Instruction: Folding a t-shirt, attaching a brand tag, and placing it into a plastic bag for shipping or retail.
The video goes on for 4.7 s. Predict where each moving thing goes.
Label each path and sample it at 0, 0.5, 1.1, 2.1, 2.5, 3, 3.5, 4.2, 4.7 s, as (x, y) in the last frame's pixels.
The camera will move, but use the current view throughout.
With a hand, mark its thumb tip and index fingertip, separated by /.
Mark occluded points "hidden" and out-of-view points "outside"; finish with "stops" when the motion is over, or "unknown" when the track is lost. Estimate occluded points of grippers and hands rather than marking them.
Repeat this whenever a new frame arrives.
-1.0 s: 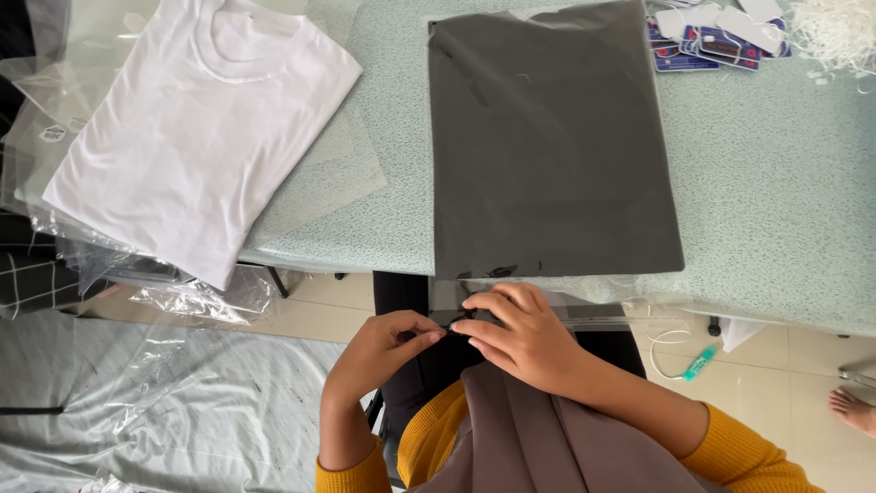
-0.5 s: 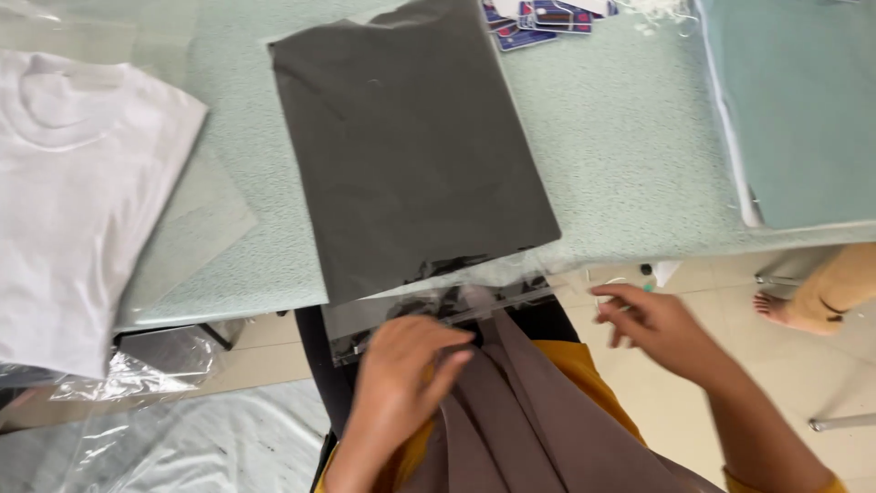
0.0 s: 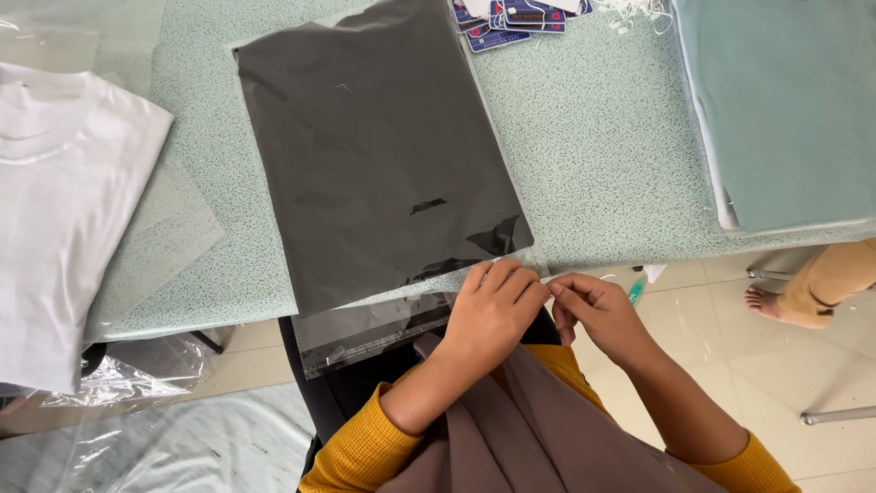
black t-shirt in clear plastic bag: (382, 157) (382, 156) (378, 161) (366, 162) (375, 158) (361, 153) (352, 157) (346, 154) (358, 153)
left hand: (544, 284)/(541, 285) (522, 285)/(529, 290) (434, 400)/(430, 373) (291, 296)/(290, 314) (269, 286)/(234, 284) (286, 317)/(243, 304) (285, 305)/(274, 310) (288, 301)/(264, 297) (290, 282)/(271, 275)
right hand: (557, 286)/(542, 296) (557, 298)/(564, 275) (544, 293)/(551, 293) (522, 217)/(519, 213) (520, 205)/(543, 161) (470, 272)/(471, 224) (292, 265)/(286, 269) (274, 289)/(268, 293) (308, 270)/(302, 275)

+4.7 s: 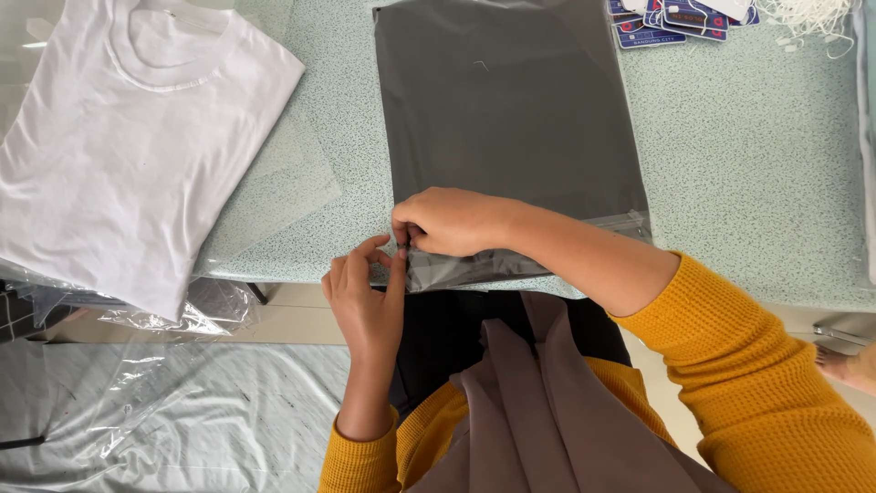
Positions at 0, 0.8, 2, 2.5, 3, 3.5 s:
black t-shirt in clear plastic bag: (509, 134) (512, 141) (530, 99) (541, 222) outside outside
left hand: (399, 252)/(385, 241) (385, 249)/(360, 216) (404, 342)/(496, 294) (483, 338)/(458, 294) (709, 357)/(675, 250) outside
right hand: (417, 242)/(408, 246) (416, 272)/(414, 263) (853, 106)/(802, 11) (692, 253)/(688, 213) outside outside

